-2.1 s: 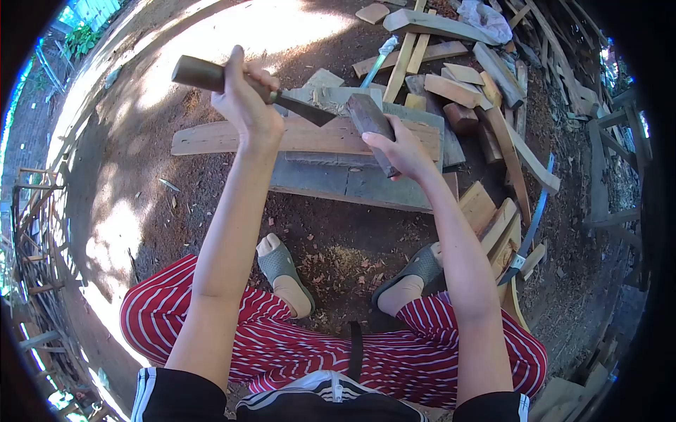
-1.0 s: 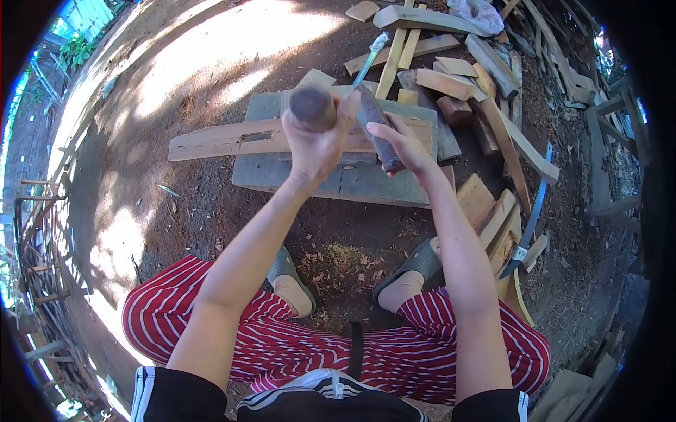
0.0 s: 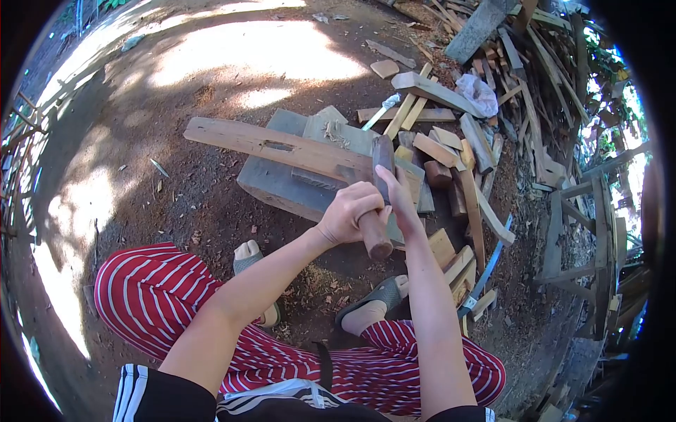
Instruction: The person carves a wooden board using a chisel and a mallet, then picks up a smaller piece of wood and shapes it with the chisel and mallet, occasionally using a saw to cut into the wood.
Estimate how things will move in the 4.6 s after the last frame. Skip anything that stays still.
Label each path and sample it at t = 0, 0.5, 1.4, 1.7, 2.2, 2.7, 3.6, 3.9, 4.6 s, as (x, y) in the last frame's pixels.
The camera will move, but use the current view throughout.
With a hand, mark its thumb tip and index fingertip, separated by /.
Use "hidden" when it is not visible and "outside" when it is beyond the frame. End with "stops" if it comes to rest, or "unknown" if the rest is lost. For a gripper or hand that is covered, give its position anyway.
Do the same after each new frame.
chisel with wooden handle: (369, 219) (361, 184) (380, 185) (376, 183) (375, 180) (368, 166) (340, 155) (332, 116) (377, 122)
dark wooden mallet: (383, 167) (384, 174) (470, 226) (470, 272) (402, 225) (405, 200) (377, 164) stops
long wooden board with a slot: (302, 154) (302, 154) (302, 154) (302, 154) (302, 154) (302, 154) (302, 148) (312, 153) (318, 157)
left hand: (385, 207)/(380, 207) (378, 176)/(369, 178) (388, 197)/(383, 177) (386, 184)/(377, 176) (390, 184)/(378, 176) (385, 181)/(377, 163) (374, 151)/(362, 159) (352, 93)/(342, 103) (411, 108)/(390, 121)
right hand: (382, 166)/(383, 164) (384, 166)/(382, 171) (403, 257)/(441, 201) (400, 277)/(425, 230) (383, 252)/(413, 203) (383, 237)/(412, 198) (371, 179)/(391, 171) stops

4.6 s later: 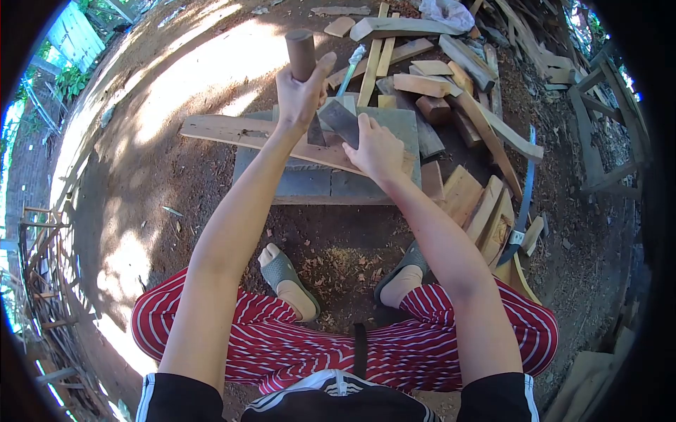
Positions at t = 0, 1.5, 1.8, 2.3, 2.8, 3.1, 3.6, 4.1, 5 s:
chisel with wooden handle: (306, 90) (306, 85) (304, 82) (287, 92) (253, 113) (285, 95) (310, 86) (319, 74) (329, 81)
dark wooden mallet: (344, 124) outside (312, 29) (352, 138) (353, 140) (356, 139) (358, 139) (358, 139) (383, 105)
left hand: (334, 57)/(321, 81) (322, 76)/(315, 70) (323, 73)/(318, 71) (295, 66)/(291, 77) (237, 85)/(235, 93) (291, 53)/(287, 68) (336, 47)/(327, 66) (343, 48)/(334, 64) (350, 66)/(341, 75)
right hand: (348, 146)/(363, 125) (257, 18)/outside (303, 74)/(330, 41) (342, 142)/(362, 137) (342, 144)/(363, 136) (346, 142)/(360, 137) (349, 141)/(360, 136) (348, 142)/(360, 138) (371, 93)/(375, 103)

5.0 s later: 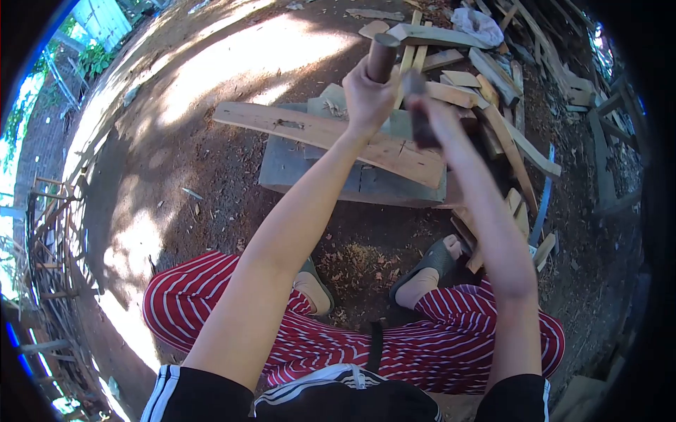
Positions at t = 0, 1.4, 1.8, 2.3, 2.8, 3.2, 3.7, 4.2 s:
chisel with wooden handle: (375, 79) (359, 90) (365, 80) (353, 91) (260, 143) (275, 143) (291, 137) (294, 145)
dark wooden mallet: (420, 109) (421, 108) (388, 149) (393, 148) (449, 157) (438, 175) (384, 162) (393, 122)
long wooden board with a slot: (330, 135) (330, 135) (330, 135) (330, 135) (339, 139) (337, 132) (326, 112) (325, 109)
left hand: (396, 67)/(386, 74) (380, 76)/(371, 79) (387, 74)/(378, 80) (382, 79)/(372, 83) (280, 119)/(273, 127) (290, 115)/(284, 118) (313, 107)/(301, 114) (326, 121)/(310, 126)
right hand: (411, 95)/(413, 106) (408, 93)/(407, 106) (379, 146)/(393, 140) (392, 141)/(396, 142) (449, 150)/(451, 147) (431, 166)/(443, 156) (378, 156)/(393, 144) (390, 127)/(408, 111)

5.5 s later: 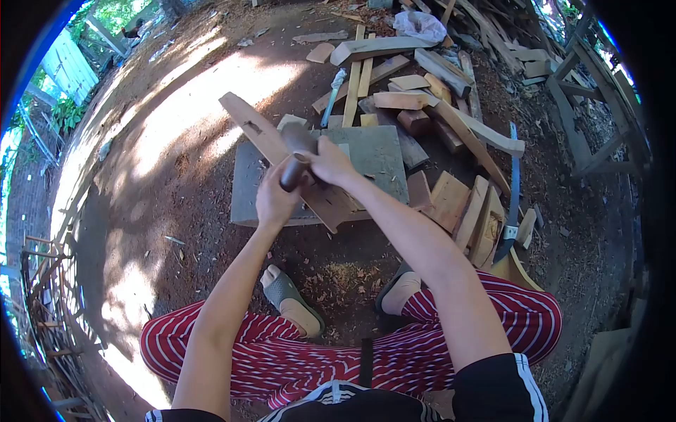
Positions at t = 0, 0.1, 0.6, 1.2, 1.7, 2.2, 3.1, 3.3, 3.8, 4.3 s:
chisel with wooden handle: (285, 188) (290, 190) (277, 207) (216, 212) (211, 198) (197, 185) (187, 146) (236, 157) (271, 197) (280, 162)
dark wooden mallet: (303, 145) (318, 142) (393, 170) (404, 143) stops
long wooden board with a slot: (283, 158) (284, 159) (290, 165) (247, 158) (237, 149) (235, 139) (232, 144) stops
small flat wood piece: (410, 82) (410, 82) (410, 82) (410, 82) (410, 82) (410, 60) (326, 143) (318, 186) (320, 186) (306, 181)
left hand: (303, 175)/(286, 163) (308, 181)/(293, 164) (294, 176)/(283, 175) (230, 187)/(232, 186) (222, 191)/(221, 190) (209, 176)/(207, 181) (220, 138)/(217, 136) (266, 153)/(263, 151) (294, 193)/(284, 195) (295, 166)/(288, 154)
right hand: (295, 155)/(317, 149) (307, 140)/(323, 141) (398, 177)/(407, 155) (434, 153)/(429, 141) (430, 87)/(427, 79) (412, 70)/(418, 67) (346, 166)/(338, 140) (325, 206)/(320, 178) (344, 196)/(344, 167) (347, 212)/(338, 194)

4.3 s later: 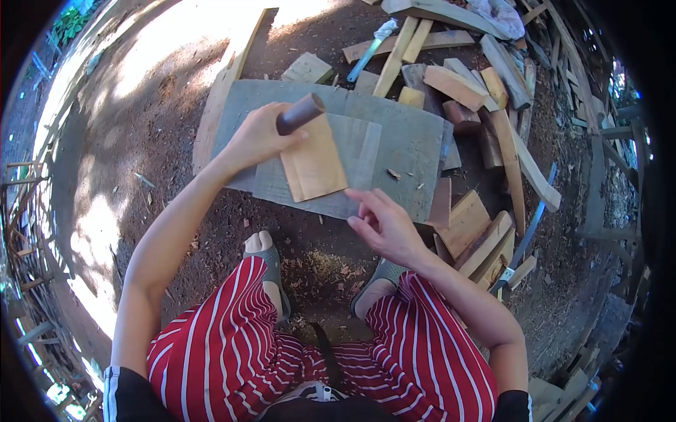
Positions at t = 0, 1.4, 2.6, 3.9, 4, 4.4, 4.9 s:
chisel with wooden handle: (283, 127) (335, 144) (378, 207) (364, 212) (373, 215) (402, 169) (390, 146)
small flat wood piece: (313, 160) (289, 149) (312, 146) (297, 139) (291, 142) (289, 132) (297, 155)
left hand: (303, 139)/(297, 116) (360, 162)/(371, 142) (305, 175)/(303, 129) (284, 158)/(289, 123) (284, 160)/(289, 132) (289, 138)/(286, 130) (295, 150)/(293, 139)
right hand: (356, 223)/(351, 194) (391, 169)/(416, 103) (386, 237)/(381, 209) (372, 241)/(365, 201) (396, 242)/(386, 200) (467, 145)/(390, 138) (386, 113)/(386, 117)

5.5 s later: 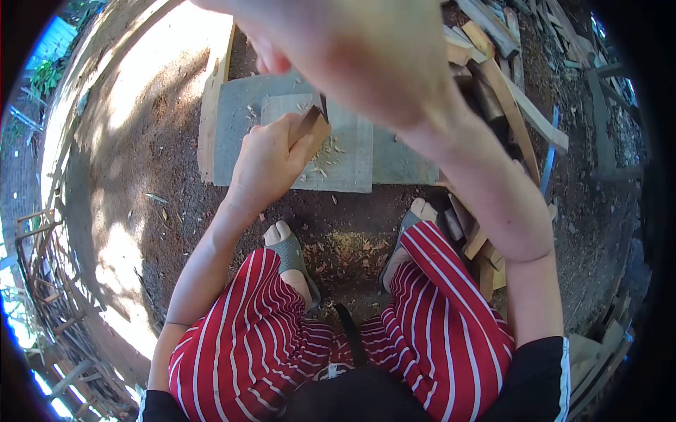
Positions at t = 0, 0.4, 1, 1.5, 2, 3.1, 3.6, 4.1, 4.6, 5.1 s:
chisel with wooden handle: (320, 90) (361, 61) (366, 62) (367, 50) (371, 50) (361, 59) (374, 66) (403, 82) (385, 59) (371, 65)
small flat wood piece: (308, 134) (315, 133) (313, 131) (312, 132) (313, 130) (314, 130) (321, 131) stops
right hand: outside (285, 2)/(317, 20) outside outside (295, 20)/(324, 10) (297, 18)/(320, 20) (303, 41)/(333, 39) (379, 2)/(410, 16) (325, 22)/(352, 15) (309, 77)/(318, 55)

